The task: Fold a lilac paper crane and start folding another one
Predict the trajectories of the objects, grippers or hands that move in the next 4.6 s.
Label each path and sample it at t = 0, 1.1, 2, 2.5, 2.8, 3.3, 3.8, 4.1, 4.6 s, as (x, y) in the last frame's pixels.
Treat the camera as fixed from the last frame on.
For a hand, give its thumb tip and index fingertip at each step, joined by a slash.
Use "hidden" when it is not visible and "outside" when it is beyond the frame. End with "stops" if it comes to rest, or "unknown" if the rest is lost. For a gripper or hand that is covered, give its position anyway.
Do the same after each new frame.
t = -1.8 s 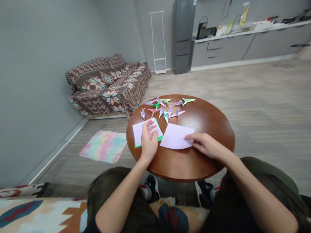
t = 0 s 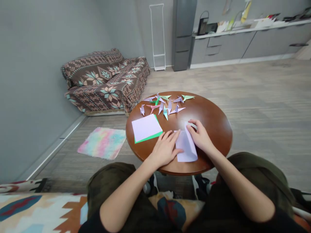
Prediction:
lilac paper sheet: (186, 146) (186, 137) (180, 133) (182, 133) (182, 134) (179, 135) (179, 136) (184, 142) (182, 141)
left hand: (183, 150)/(183, 132) (188, 145)/(184, 132) (182, 139)/(172, 128) (185, 142)/(182, 129) (185, 136)/(182, 126) (181, 144)/(177, 133) (175, 141)/(176, 133) (179, 146)/(181, 137) (180, 146)/(178, 135)
right hand: (187, 126)/(186, 123) (197, 130)/(195, 127) (189, 147)/(183, 133) (187, 142)/(186, 134) (184, 147)/(184, 132) (181, 152)/(178, 135) (179, 158)/(174, 138) (188, 146)/(181, 134) (184, 147)/(181, 135)

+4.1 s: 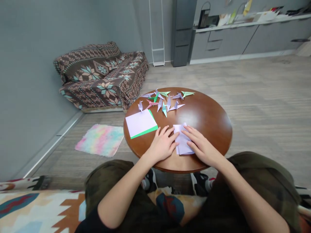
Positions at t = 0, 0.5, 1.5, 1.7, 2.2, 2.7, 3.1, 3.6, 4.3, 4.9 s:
right hand: (187, 143)/(181, 131) (183, 144)/(180, 132) (180, 146)/(180, 132) (180, 146)/(180, 132) (181, 146)/(179, 132) (182, 145)/(179, 133) stops

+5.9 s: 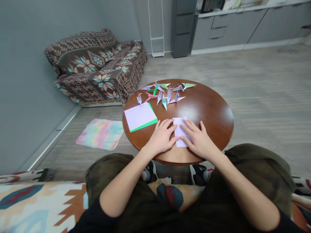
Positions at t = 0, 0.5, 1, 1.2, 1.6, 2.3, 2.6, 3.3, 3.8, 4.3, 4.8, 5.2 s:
right hand: (182, 136)/(180, 125) (180, 133)/(174, 122) (180, 135)/(175, 125) (180, 135)/(175, 125) (180, 135)/(175, 124) (188, 138)/(185, 124) (184, 135)/(179, 124) (187, 132)/(185, 120) (164, 118)/(166, 110) (170, 123)/(175, 115) (183, 127)/(185, 116) (183, 131)/(180, 119)

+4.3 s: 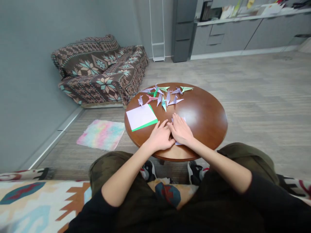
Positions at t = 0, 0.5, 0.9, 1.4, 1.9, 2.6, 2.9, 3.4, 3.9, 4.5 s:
lilac paper sheet: (181, 131) (180, 131) (178, 131) (179, 131) (181, 132) (182, 132) (181, 132) (180, 133) (177, 134) (170, 134)
left hand: (175, 139)/(176, 123) (178, 140)/(176, 124) (176, 139)/(173, 124) (177, 129)/(176, 128) (178, 129)/(181, 123) (181, 129)/(182, 120) (185, 136)/(181, 124) (185, 138)/(180, 125) (173, 131)/(175, 120) (171, 132)/(177, 120)
right hand: (169, 123)/(173, 116) (181, 127)/(183, 117) (181, 131)/(179, 120) (183, 126)/(181, 127) (186, 127)/(183, 130) (190, 144)/(191, 150) (189, 133)/(192, 135) (184, 119)/(186, 121) (188, 114)/(189, 115) (180, 119)/(179, 119)

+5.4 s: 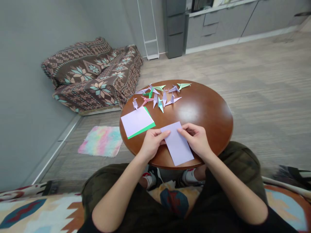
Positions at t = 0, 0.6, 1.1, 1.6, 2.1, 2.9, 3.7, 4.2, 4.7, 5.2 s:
lilac paper sheet: (177, 143) (175, 142) (175, 141) (173, 138) (176, 139) (173, 137) (171, 142) (168, 138) (167, 138) (171, 134)
left hand: (172, 132)/(173, 134) (171, 130)/(173, 133) (175, 134)/(175, 134) (173, 135)/(173, 129) (178, 145)/(178, 128) (174, 137)/(173, 121) (166, 127)/(171, 129) (162, 123)/(168, 124) (162, 123)/(167, 123) (174, 138)/(176, 125)
right hand: (178, 130)/(179, 134) (178, 130)/(178, 133) (179, 129)/(178, 133) (179, 128)/(181, 134) (182, 127)/(182, 132) (181, 127)/(182, 132) (176, 133)/(178, 138) (176, 133)/(178, 141) (172, 139)/(178, 144) (166, 134)/(176, 139)

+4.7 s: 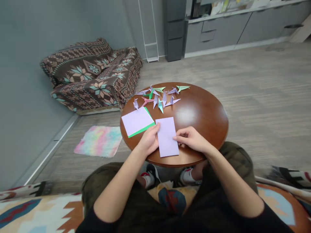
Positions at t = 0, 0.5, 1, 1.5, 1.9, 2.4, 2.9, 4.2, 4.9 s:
lilac paper sheet: (167, 137) (171, 132) (171, 124) (174, 116) (175, 116) (169, 116) (169, 118) (162, 120) (173, 126)
left hand: (162, 123)/(167, 123) (174, 136)/(175, 125) (170, 131)/(173, 121) (159, 115)/(163, 114) (163, 115)/(163, 111) (161, 114)/(165, 111) (162, 113)/(162, 112) (159, 109)/(161, 107) (167, 110)/(168, 107)
right hand: (172, 138)/(177, 143) (166, 132)/(175, 138) (177, 123)/(182, 128) (176, 114)/(175, 109) (178, 116)/(177, 113) (175, 119)/(171, 118) (172, 124)/(171, 123) (170, 139)/(163, 119) (173, 123)/(170, 127)

